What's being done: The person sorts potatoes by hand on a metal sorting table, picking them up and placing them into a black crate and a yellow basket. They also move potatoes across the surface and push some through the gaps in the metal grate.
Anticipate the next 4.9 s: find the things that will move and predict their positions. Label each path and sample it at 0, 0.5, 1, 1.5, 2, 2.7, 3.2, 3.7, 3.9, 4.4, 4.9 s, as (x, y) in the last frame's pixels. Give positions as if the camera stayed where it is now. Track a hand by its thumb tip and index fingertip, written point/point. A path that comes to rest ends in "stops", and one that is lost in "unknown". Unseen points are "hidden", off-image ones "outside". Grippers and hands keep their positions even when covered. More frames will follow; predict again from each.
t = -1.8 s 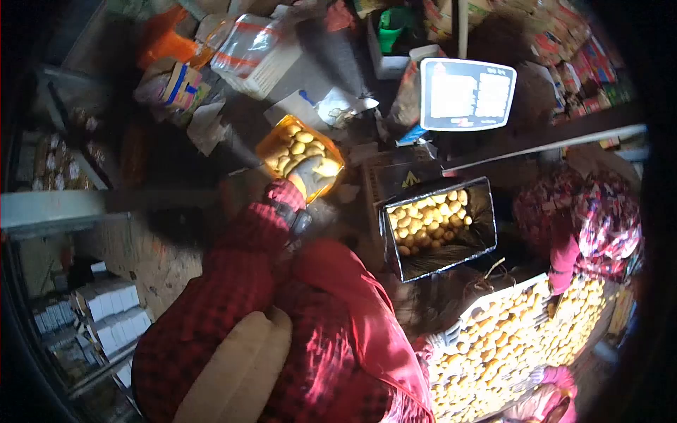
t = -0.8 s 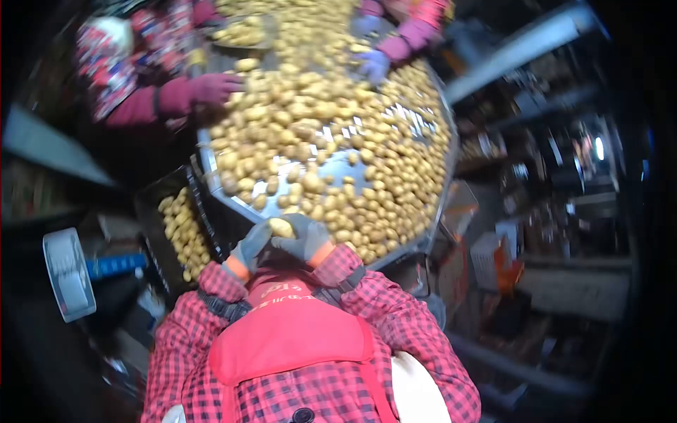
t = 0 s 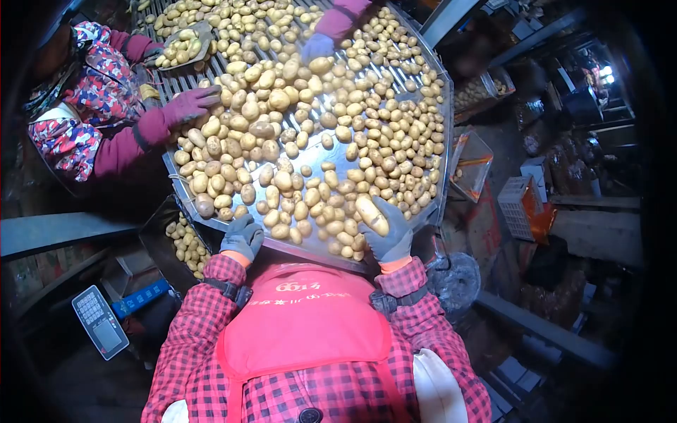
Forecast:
large oblong potato: (371, 215) (437, 190) (437, 187) (428, 180) (336, 186) (331, 213) (323, 219) (312, 223) (309, 216) (311, 208) (299, 216)
left hand: (260, 235)/(258, 228) (261, 235)/(259, 228) (261, 234)/(259, 226) (262, 231)/(260, 224) (335, 198)/(321, 171) (321, 217)/(325, 192) (314, 222)/(311, 196) (303, 220)/(302, 201) (293, 223)/(297, 196) (294, 218)/(298, 188) (293, 230)/(287, 200)
right hand: (360, 227)/(375, 200) (433, 196)/(436, 182) (455, 189)/(423, 177) (419, 193)/(422, 176) (341, 198)/(339, 170) (334, 223)/(334, 194) (319, 234)/(321, 199) (305, 238)/(307, 204) (303, 237)/(305, 203) (305, 231)/(302, 190) (303, 238)/(294, 209)

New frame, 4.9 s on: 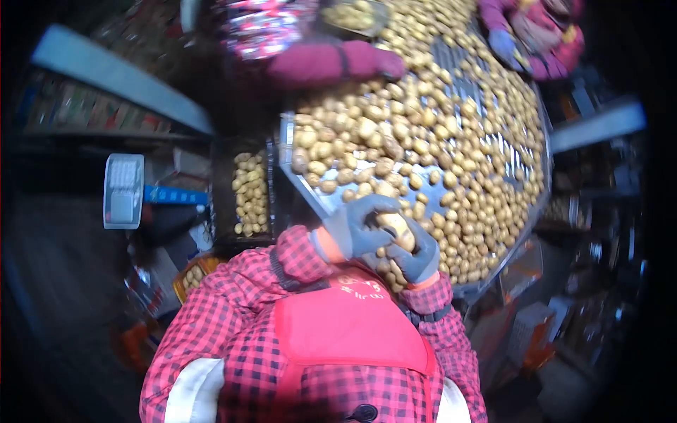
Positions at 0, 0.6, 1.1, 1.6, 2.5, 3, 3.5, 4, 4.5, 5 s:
large oblong potato: (396, 229) (239, 262) (208, 303) (214, 286) hidden hidden hidden hidden hidden hidden
small tan potato: hidden hidden hidden hidden hidden hidden hidden (383, 198) (372, 206) (326, 242)
left hand: (386, 238)/(396, 210) (234, 264)/(236, 255) (201, 303)/(207, 302) (208, 289)/(210, 289) (223, 271)/(225, 272) (249, 242)/(251, 236) (289, 227)/(295, 221) (324, 214)/(333, 214) (326, 200)/(344, 208) (335, 227)/(341, 223)
right hand: (386, 249)/(392, 220) (313, 224)/(316, 195) (337, 210)/(339, 189) (347, 206)/(349, 194) (311, 228)/(322, 197) (389, 221)/(404, 205) (379, 211)/(379, 199) (369, 206)/(382, 186) (363, 206)/(362, 202) (350, 225)/(354, 203)

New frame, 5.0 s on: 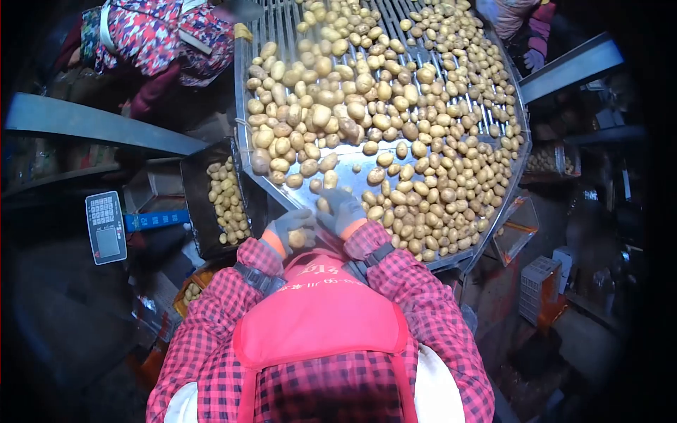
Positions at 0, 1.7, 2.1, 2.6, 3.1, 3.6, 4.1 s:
oval yellow potato: hidden hidden (327, 213) (327, 213) (326, 214) (313, 222) (300, 231)
left hand: (304, 221)/(310, 216) (199, 237)/(205, 231) (228, 232)/(239, 226) (288, 204)/(303, 207) (310, 198)/(316, 194) (330, 216)/(329, 205) (313, 218)/(319, 211)
right hand: (321, 216)/(321, 193) (362, 220)/(366, 196) (356, 240)/(364, 215) (364, 183)/(374, 168) (362, 209)/(367, 198) (367, 193)/(371, 187) (337, 189)/(342, 174)

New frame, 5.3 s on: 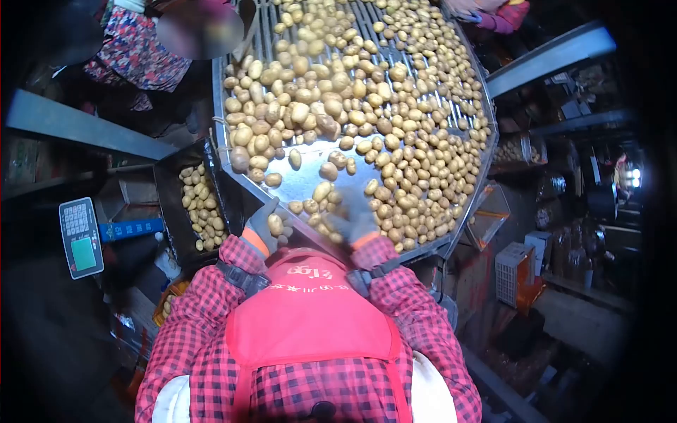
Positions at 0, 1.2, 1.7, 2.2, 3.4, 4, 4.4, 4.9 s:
handful of potatoes: (275, 224) (294, 227) (291, 238) (302, 242) (289, 187) (312, 202) (328, 213) (322, 208)
left hand: (273, 198)/(283, 214) (304, 231)/(312, 218) (302, 233)/(310, 222) (301, 212)/(316, 220) (292, 195)/(281, 180) (316, 203)/(320, 184) (337, 191)/(346, 189) (331, 195)/(342, 184)
right hand: (329, 217)/(342, 194) (399, 229)/(406, 219) (330, 223)/(327, 217) (348, 202)/(357, 182) (403, 192)/(412, 183) (389, 160)/(391, 154) (371, 165)/(372, 153) (375, 132)/(379, 122)

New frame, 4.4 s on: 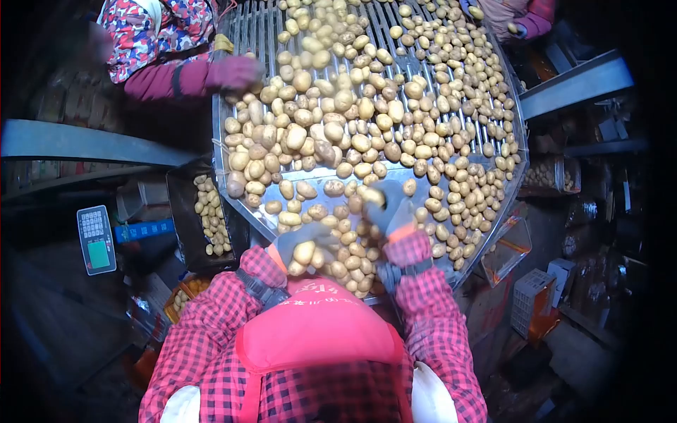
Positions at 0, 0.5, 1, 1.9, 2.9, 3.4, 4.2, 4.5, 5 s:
handful of potatoes: (306, 257) (300, 252) (274, 247) hidden hidden hidden hidden hidden hidden
small brown potato: hidden (385, 159) (275, 228) hidden hidden hidden hidden hidden hidden
small yellow potato: hidden hidden hidden (277, 236) (276, 190) stops
small round potato: hidden hidden hidden hidden hidden hidden hidden (424, 150) (441, 182)
left hand: (317, 236)/(330, 232) (310, 240)/(326, 226) (272, 229)/(285, 234) (282, 234)/(286, 216) (291, 190)/(279, 179) stops
right hand: (365, 204)/(369, 189) (377, 163)/(385, 150) (347, 151)/(350, 137) (315, 165)/(313, 146) (512, 264)/(507, 257) (402, 208)/(425, 190) (423, 151)/(426, 131) (425, 155)/(431, 137) (429, 189)/(436, 178)

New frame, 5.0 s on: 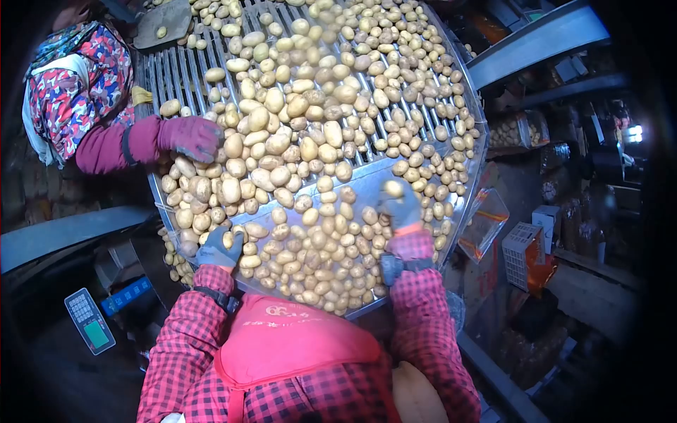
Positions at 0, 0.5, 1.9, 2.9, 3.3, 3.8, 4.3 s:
left hand: (240, 234)/(228, 226) (240, 234)/(229, 229) (213, 269)/(211, 263) (240, 253)/(238, 251) (239, 252)/(238, 250) (238, 251)/(237, 250) (245, 257)/(249, 250)
right hand: (381, 200)/(386, 185) (432, 183)/(455, 176) (327, 277)/(341, 250) (418, 222)/(419, 217) (441, 200)/(445, 189) (391, 198)/(394, 184) (279, 285)/(280, 260)

